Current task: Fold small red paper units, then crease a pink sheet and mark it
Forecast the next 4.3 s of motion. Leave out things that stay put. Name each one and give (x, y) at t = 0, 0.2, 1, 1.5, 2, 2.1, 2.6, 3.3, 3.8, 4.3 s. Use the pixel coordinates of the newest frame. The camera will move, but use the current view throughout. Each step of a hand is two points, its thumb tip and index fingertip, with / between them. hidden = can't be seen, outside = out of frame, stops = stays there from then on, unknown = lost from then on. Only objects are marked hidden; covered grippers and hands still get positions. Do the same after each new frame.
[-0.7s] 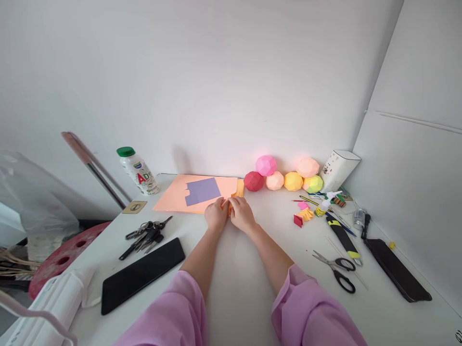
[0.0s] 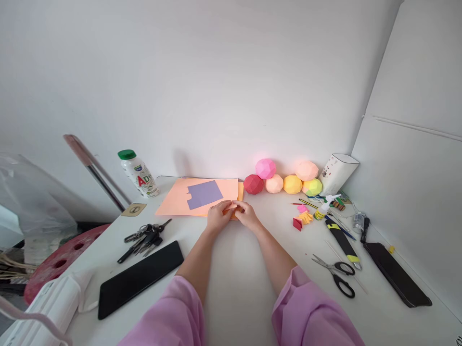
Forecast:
left hand: (232, 208)/(233, 203) (229, 205)/(232, 204) (227, 203)/(230, 206) (227, 207)/(228, 205) (229, 209)/(233, 205) (232, 209)/(233, 205) (232, 206)/(233, 204) (228, 206)/(230, 209) (231, 206)/(230, 209) (227, 204)/(228, 212)

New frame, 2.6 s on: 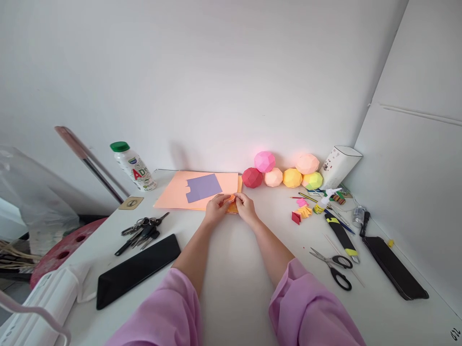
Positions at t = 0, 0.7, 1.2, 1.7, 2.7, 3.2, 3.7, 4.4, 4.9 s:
left hand: (230, 200)/(232, 197) (227, 199)/(229, 202) (229, 200)/(229, 203) (226, 197)/(227, 205) (224, 197)/(224, 203) (224, 197)/(224, 203) (225, 197)/(228, 200) (227, 199)/(229, 199) (224, 197)/(223, 199)
right hand: (238, 198)/(232, 194) (237, 199)/(234, 194) (237, 199)/(231, 194) (238, 199)/(230, 194) (238, 199)/(233, 197) (234, 198)/(230, 201) stops

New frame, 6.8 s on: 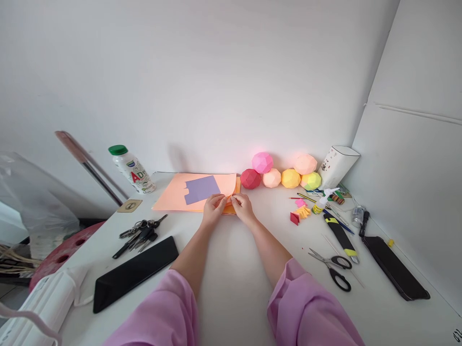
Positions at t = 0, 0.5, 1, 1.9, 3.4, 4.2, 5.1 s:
peach paper sheet: hidden hidden (202, 192) (223, 180) (241, 293) stops
left hand: (225, 198)/(227, 199) (227, 199)/(228, 198) (221, 198)/(225, 200) (225, 205)/(223, 195) (224, 206)/(227, 200) (227, 204)/(224, 199) (233, 206)/(232, 202)
right hand: (233, 198)/(229, 202) (233, 199)/(230, 202) (236, 197)/(235, 194) (227, 190)/(226, 184) (242, 207)/(236, 203) (241, 201)/(235, 194) (241, 203)/(234, 197)

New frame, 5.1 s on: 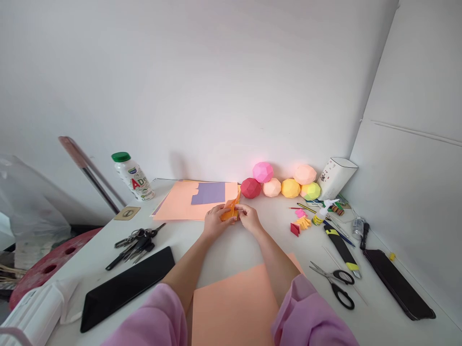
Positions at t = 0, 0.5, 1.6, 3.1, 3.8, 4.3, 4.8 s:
stack of colored paper with purple cutout: (198, 201) (198, 201) (197, 201) (188, 204) stops
yellow paper sheet: hidden hidden (235, 200) (227, 196) (237, 197) (272, 188) (280, 275)
red faceted paper ball: (250, 188) (250, 188) (250, 188) (254, 193) (265, 208) (274, 221) (274, 221)
left hand: (232, 216)/(231, 211) (232, 218)/(232, 212) (231, 219)/(233, 207) (221, 216)/(213, 199) (222, 214)/(211, 199) (221, 214)/(211, 199) (221, 212)/(222, 203)
right hand: (240, 212)/(233, 206) (241, 212)/(234, 207) (235, 211)/(230, 210) (233, 209)/(224, 208) (254, 193)/(245, 190) (311, 200)/(300, 195) (373, 295)/(364, 292)

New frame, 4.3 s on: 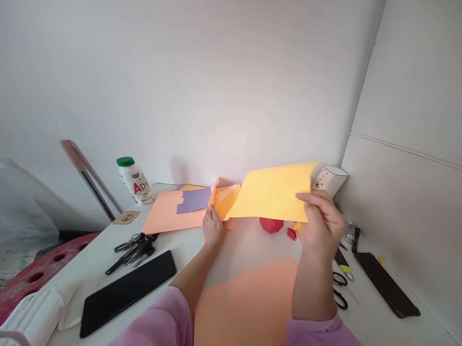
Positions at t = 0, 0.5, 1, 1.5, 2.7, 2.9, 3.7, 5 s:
yellow paper sheet: (273, 193) (278, 277) (268, 320) (246, 309) stops
left hand: (221, 218)/(212, 204) (221, 217)/(222, 208) (220, 216)/(224, 211) (224, 218)/(227, 214) (226, 217)/(227, 221) (226, 217)/(225, 224) (225, 214)/(225, 220) (228, 219)/(230, 216)
right hand: (307, 204)/(298, 199) (362, 290)/(354, 287) outside (234, 210)/(234, 217) (232, 213)/(234, 215) stops

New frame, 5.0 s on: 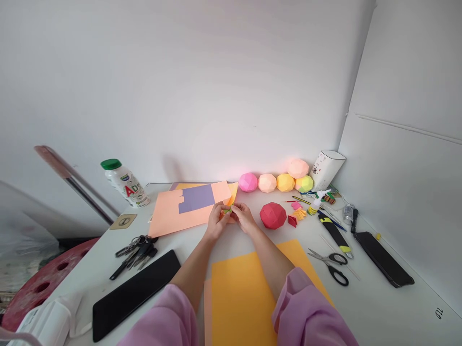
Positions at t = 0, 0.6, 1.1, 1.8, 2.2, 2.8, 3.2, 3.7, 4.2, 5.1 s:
left hand: (228, 212)/(229, 210) (227, 212)/(229, 210) (227, 210)/(229, 210) (227, 210)/(227, 213) (226, 209)/(227, 212) (225, 210)/(226, 212) (225, 211)/(226, 213) (224, 211)/(226, 213) (225, 215)/(230, 212) (224, 212)/(223, 218)

